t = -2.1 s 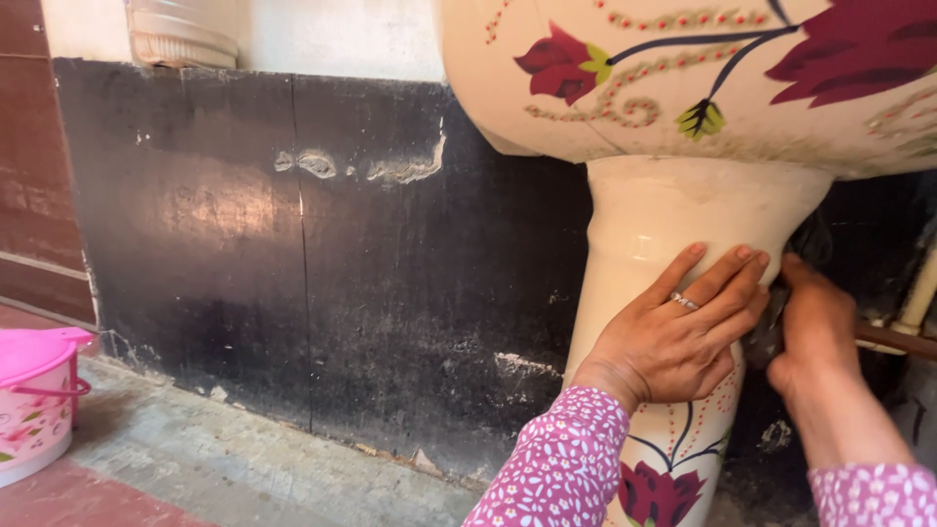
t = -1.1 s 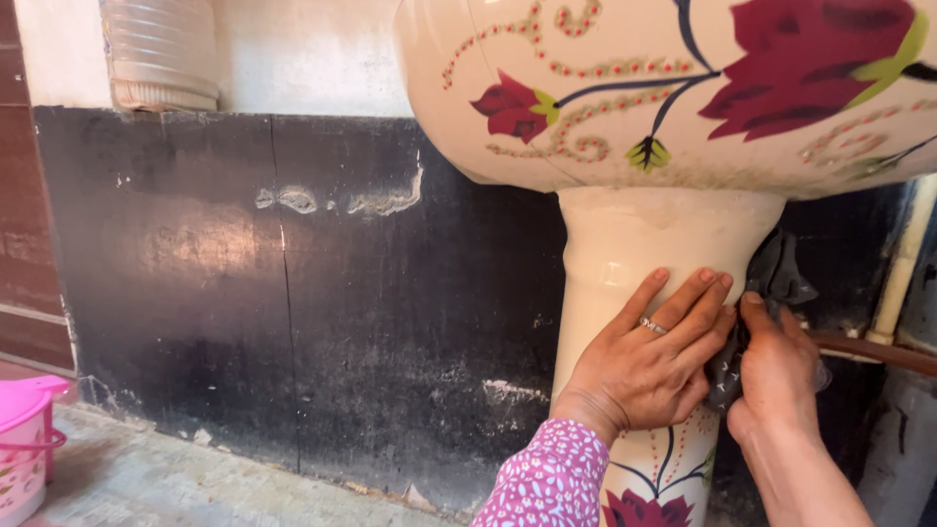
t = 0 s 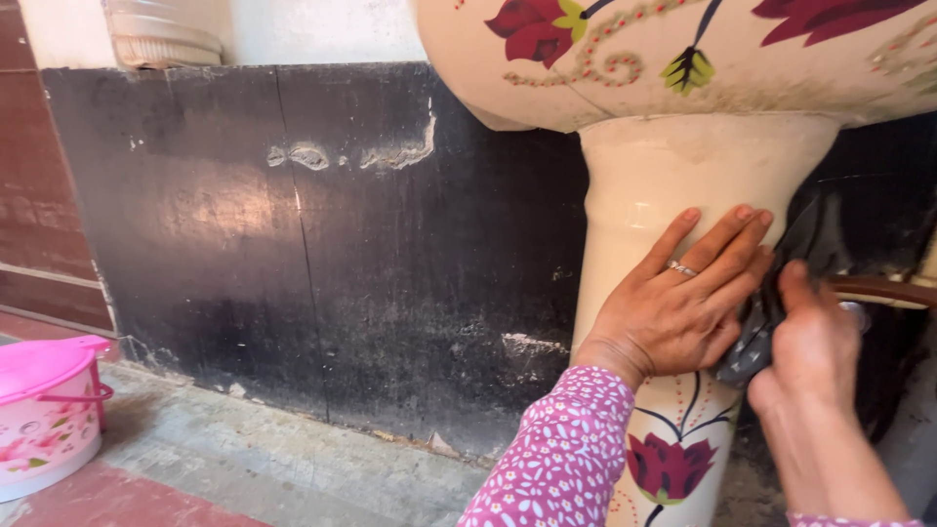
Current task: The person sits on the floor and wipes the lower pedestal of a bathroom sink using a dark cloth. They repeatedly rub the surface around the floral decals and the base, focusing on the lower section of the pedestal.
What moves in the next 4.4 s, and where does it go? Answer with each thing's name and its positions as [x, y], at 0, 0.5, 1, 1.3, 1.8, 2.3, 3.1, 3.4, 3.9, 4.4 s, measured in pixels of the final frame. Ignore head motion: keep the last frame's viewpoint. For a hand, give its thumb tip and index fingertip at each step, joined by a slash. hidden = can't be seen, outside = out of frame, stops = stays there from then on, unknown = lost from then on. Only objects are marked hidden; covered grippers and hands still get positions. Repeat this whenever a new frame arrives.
dark grey patterned cloth: [779, 285] [773, 291] [763, 331] [764, 307] [762, 321] [754, 375] [743, 361] [737, 404] [740, 394] [720, 443]
left hand: [729, 312]/[763, 250] [724, 313]/[754, 251] [725, 310]/[759, 251] [723, 314]/[753, 251] [721, 315]/[755, 252] [714, 313]/[754, 251] [730, 355]/[753, 293] [735, 361]/[749, 294] [733, 361]/[745, 302] [728, 363]/[744, 304]
right hand: [797, 263]/[778, 253] [789, 231]/[754, 231] [774, 309]/[742, 303] [780, 289]/[764, 279] [767, 298]/[739, 294] [761, 359]/[737, 350] [747, 342]/[724, 332] [756, 381]/[730, 363] [756, 341]/[728, 333] [736, 425]/[713, 412]

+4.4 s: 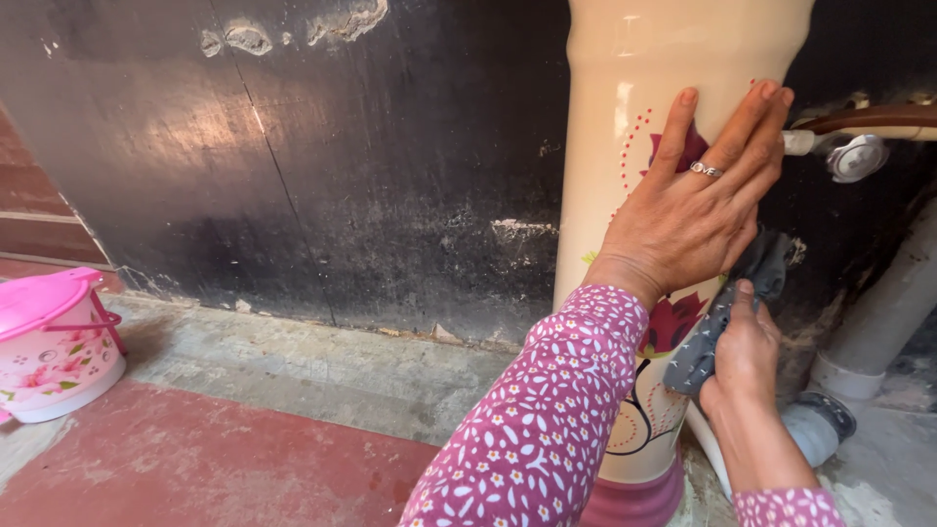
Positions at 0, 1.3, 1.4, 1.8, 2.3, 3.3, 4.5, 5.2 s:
dark grey patterned cloth: [729, 305] [729, 289] [740, 280] [751, 261] [726, 296] [734, 314] [731, 324] [742, 309]
left hand: [745, 209]/[768, 133] [749, 196]/[779, 122] [751, 200]/[776, 125] [752, 195]/[774, 123] [744, 217]/[789, 135] [760, 254]/[757, 222] [758, 251]/[755, 220] [756, 247]/[752, 217]
right hand: [748, 284]/[723, 275] [754, 266]/[732, 254] [764, 245]/[745, 230] [767, 221]/[741, 212] [748, 272]/[725, 264] [762, 285]/[738, 264] [745, 302]/[736, 280] [745, 306]/[734, 279]

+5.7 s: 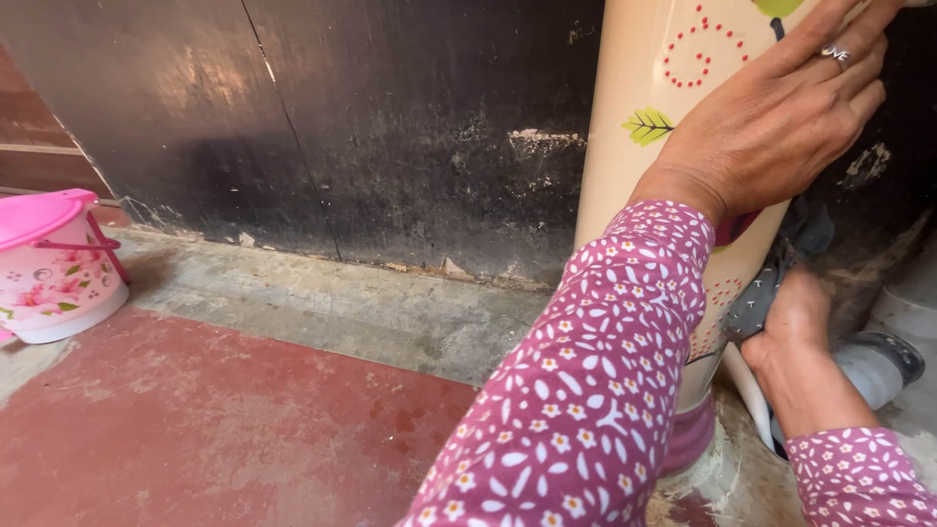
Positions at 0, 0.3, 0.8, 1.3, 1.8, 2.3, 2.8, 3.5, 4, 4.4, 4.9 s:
dark grey patterned cloth: [773, 271] [796, 214] [780, 268] [840, 226] [755, 299] [762, 296] [744, 314] [744, 316] [755, 299] [742, 319] [734, 343]
left hand: [846, 106]/[852, 64] [844, 101]/[849, 58] [838, 103]/[844, 65] [825, 209]/[838, 167] [806, 225]/[793, 180] [812, 218]/[804, 176] [807, 217]/[798, 179] [820, 215]/[808, 166] [817, 211]/[807, 167] [801, 210]/[813, 151] [808, 208]/[803, 158]
right hand: [787, 242]/[761, 221] [819, 198]/[801, 180] [799, 258]/[771, 247] [794, 241]/[792, 215] [777, 283]/[752, 260] [782, 273]/[776, 248] [759, 296]/[744, 276] [763, 312]/[739, 296] [789, 284]/[770, 260] [773, 285]/[746, 261] [746, 341]/[724, 329]

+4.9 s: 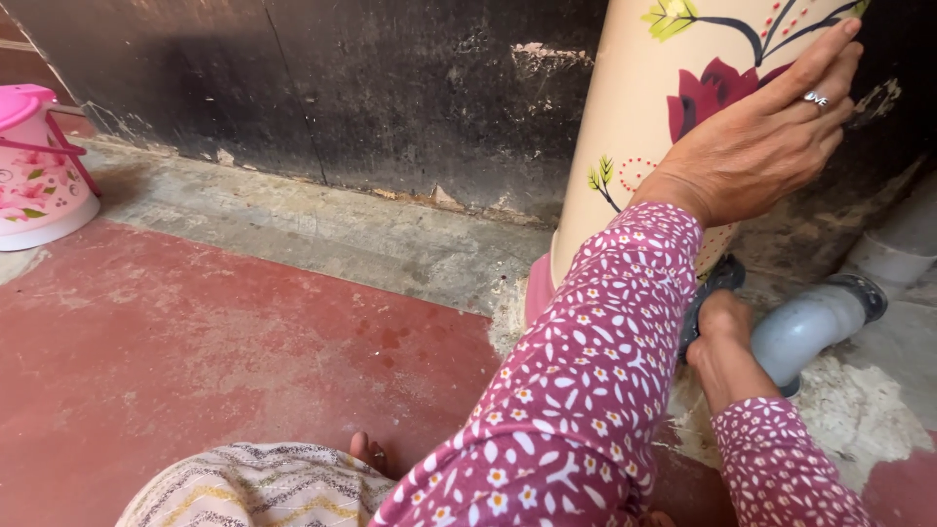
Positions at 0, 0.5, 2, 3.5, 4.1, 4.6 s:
dark grey patterned cloth: [714, 285] [723, 267] [712, 289] [700, 326] [683, 340] [704, 329]
left hand: [810, 137]/[812, 85] [804, 138]/[825, 82] [816, 155]/[850, 105] [641, 341]/[564, 324] [618, 320]/[593, 324] [627, 343]/[572, 326]
right hand: [727, 283]/[707, 273] [756, 221]/[730, 198] [728, 279]/[707, 266] [733, 286]/[710, 278] [719, 319]/[695, 309] [736, 297]/[714, 293]

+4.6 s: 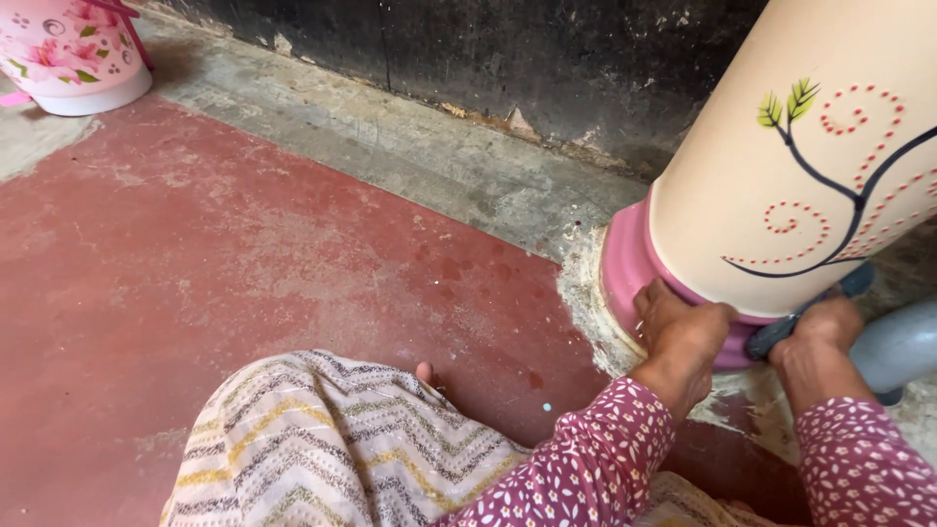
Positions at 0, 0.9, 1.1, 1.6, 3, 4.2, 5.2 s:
dark grey patterned cloth: [798, 313] [724, 297] [699, 307] [706, 266] [705, 258] [650, 260] [639, 257]
left hand: [738, 316]/[658, 287] [702, 299]/[646, 258] [692, 323]/[624, 279] [709, 282]/[645, 227] [701, 235]/[655, 187] [643, 217]/[632, 189] [637, 217]/[628, 194]
right hand: [852, 284]/[820, 275] [739, 309]/[743, 329] [708, 324]/[713, 348] [712, 297]/[710, 312] [802, 253]/[791, 256] [787, 248]/[780, 249] [772, 237]/[761, 239]

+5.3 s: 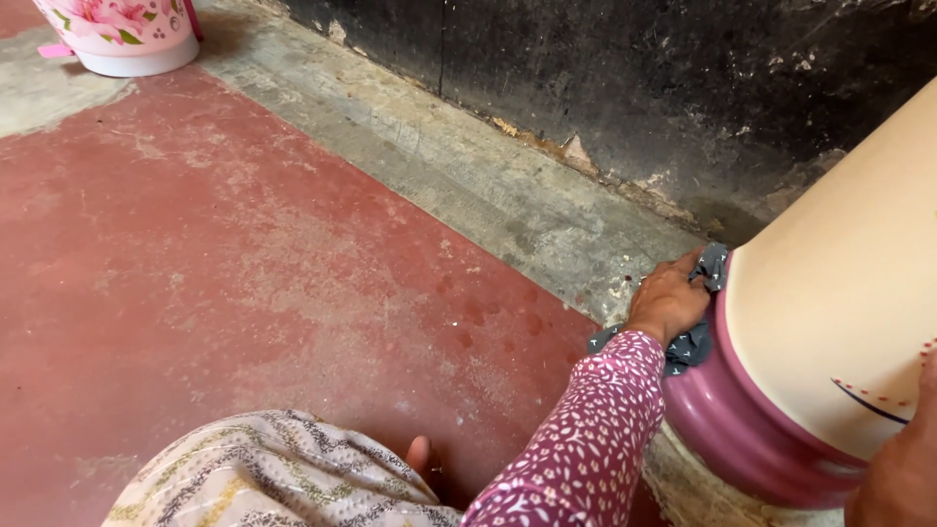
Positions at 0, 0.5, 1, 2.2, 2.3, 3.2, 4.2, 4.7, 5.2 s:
dark grey patterned cloth: [694, 322] [685, 354] [668, 302] [831, 278] [891, 241] [779, 368] outside outside outside
left hand: [704, 278]/[701, 244] [700, 326]/[673, 279] [694, 268]/[698, 231] [869, 225]/[865, 172] outside [785, 283]/[758, 249] [925, 221]/[876, 219] outside/[912, 212] outside/[910, 246]
right hand: [921, 352]/[895, 346] [924, 361]/[892, 354] [916, 360]/[881, 351] outside outside outside [877, 187]/[885, 93] outside [797, 173]/[857, 126]

